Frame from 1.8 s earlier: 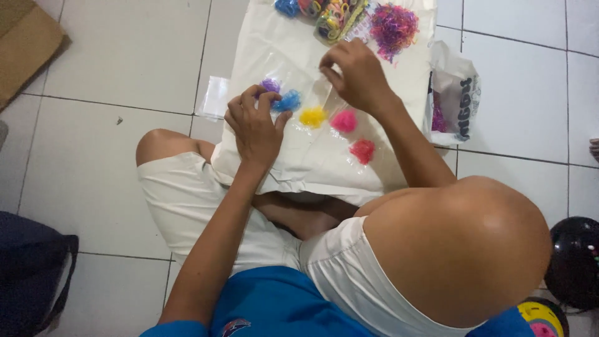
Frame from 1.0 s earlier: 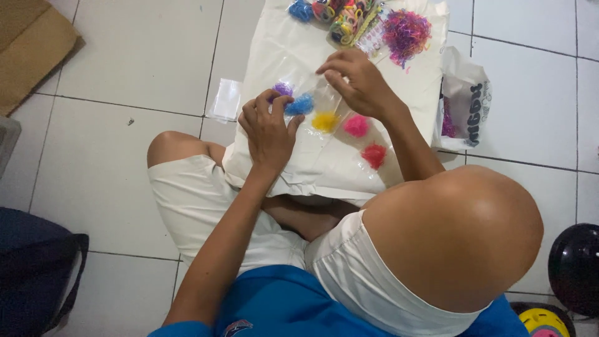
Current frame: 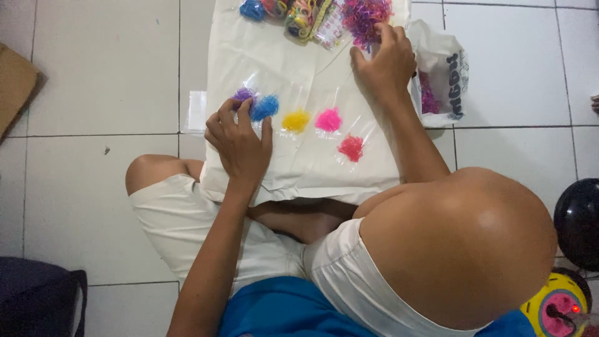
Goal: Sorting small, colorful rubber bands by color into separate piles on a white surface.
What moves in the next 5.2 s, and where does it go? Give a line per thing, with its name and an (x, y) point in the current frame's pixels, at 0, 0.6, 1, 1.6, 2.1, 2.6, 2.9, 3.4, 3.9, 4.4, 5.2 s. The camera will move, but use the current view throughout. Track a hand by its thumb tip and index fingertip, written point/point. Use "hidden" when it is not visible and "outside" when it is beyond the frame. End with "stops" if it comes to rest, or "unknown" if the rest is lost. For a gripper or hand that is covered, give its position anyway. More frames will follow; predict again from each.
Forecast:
clear bag of blue rubber bands: (266, 105) (266, 105) (266, 105) (266, 105) (266, 105) (266, 105) (266, 105) (266, 105) (272, 108) (273, 107) (280, 110)
small blue rubber band: hidden hidden hidden hidden hidden (370, 73) (370, 73) (370, 71) (292, 84) hidden hidden
right hand: (357, 50)/(373, 31) (378, 69)/(376, 53) (377, 79)/(374, 61) (368, 70)/(372, 65) (375, 68)/(374, 70) (383, 76)/(379, 71) (381, 78)/(373, 73) (373, 72)/(372, 74) (299, 82)/(301, 80) (288, 99)/(293, 97) (296, 94)/(295, 98)

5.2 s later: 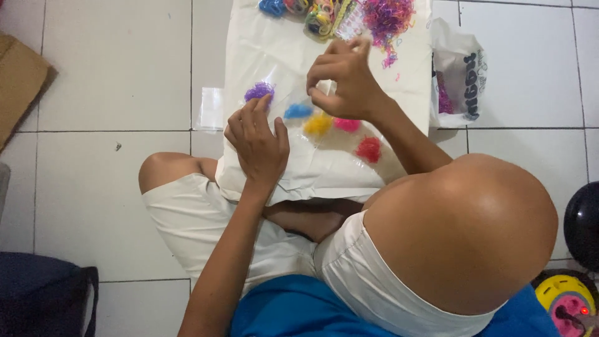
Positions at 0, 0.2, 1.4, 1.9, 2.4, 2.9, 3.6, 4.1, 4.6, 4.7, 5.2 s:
clear bag of pink rubber bands: (347, 124) (347, 124) (347, 124) (347, 124) (347, 124) (348, 127) (360, 127) stops
small pink rubber band: (397, 78) (397, 78) (389, 81) (361, 85) (358, 93) hidden hidden hidden hidden hidden hidden
left hand: (278, 123)/(268, 96) (283, 130)/(276, 95) (287, 129)/(277, 97) (306, 131)/(280, 97) (342, 145)/(312, 99) (341, 141)/(317, 104) (356, 245)/(365, 223) (389, 215)/(390, 207) (321, 234)/(299, 243) (318, 233)/(296, 238) (310, 231)/(311, 212)
right hand: (315, 93)/(314, 96) (306, 101)/(307, 105) (389, 82)/(391, 84) (364, 86)/(364, 82) (366, 92)/(360, 89) (362, 121)/(364, 105) (586, 316)/(463, 290) unknown

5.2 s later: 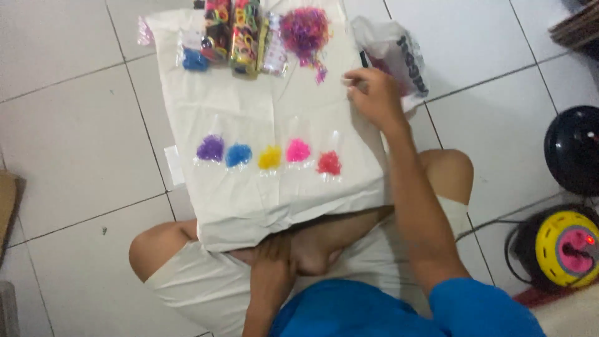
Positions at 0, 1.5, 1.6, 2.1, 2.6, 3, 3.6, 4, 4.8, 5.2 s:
small purple rubber band: hidden hidden (302, 67) (272, 87) (212, 117) (213, 125) hidden hidden hidden hidden
small red rubber band: hidden hidden hidden hidden hidden hidden hidden hidden (318, 73) (303, 86)
left hand: (295, 257)/(289, 239) (245, 138)/(240, 124) (215, 142)/(210, 128) (228, 165)/(190, 143) (226, 167)/(200, 147) (226, 168)/(202, 147) (226, 167)/(192, 140) stops
right hand: (353, 90)/(347, 77) (308, 71)/(308, 72) (306, 70)/(306, 69) (279, 88)/(277, 87) (220, 114)/(219, 112) (219, 123)/(220, 120) (331, 67)/(325, 54) (323, 70)/(324, 67) (320, 74)/(325, 63) (315, 86)/(311, 77)

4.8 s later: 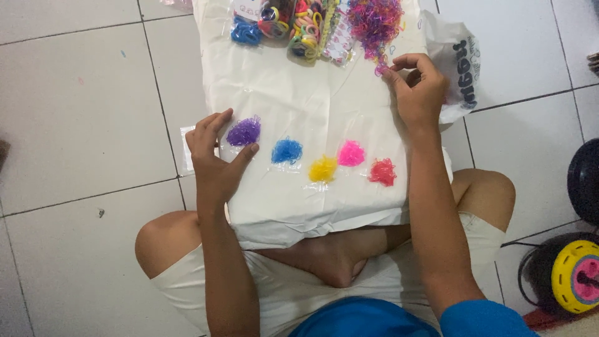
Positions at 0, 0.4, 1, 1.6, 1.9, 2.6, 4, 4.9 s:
small red rubber band: (380, 71) (364, 82) (363, 87) (394, 110) (405, 141) hidden hidden hidden
left hand: (257, 150)/(233, 113) (260, 150)/(233, 113) (258, 148)/(227, 111) (388, 185)/(377, 146) (387, 185)/(375, 151) (386, 182)/(376, 152) (380, 179)/(375, 158) (381, 180)/(375, 158)
right hand: (382, 73)/(393, 63) (376, 85)/(378, 75) (364, 87)/(366, 86) (399, 110)/(398, 111) (407, 133)/(406, 140) (412, 101)/(413, 91) (400, 84)/(395, 74) (400, 75)/(400, 77)

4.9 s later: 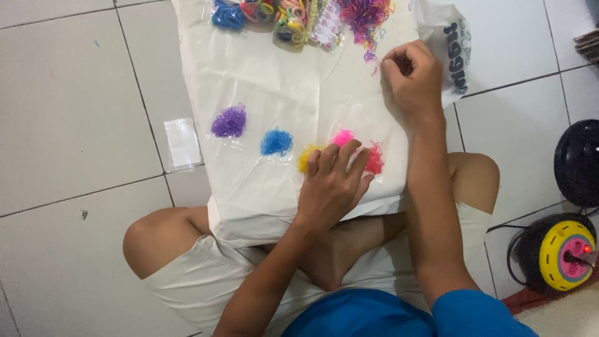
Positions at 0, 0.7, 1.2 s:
small red rubber band: (374, 70) (372, 77) (382, 125)
right hand: (386, 63)/(386, 65) (379, 79)/(377, 77) (385, 123)/(388, 124)

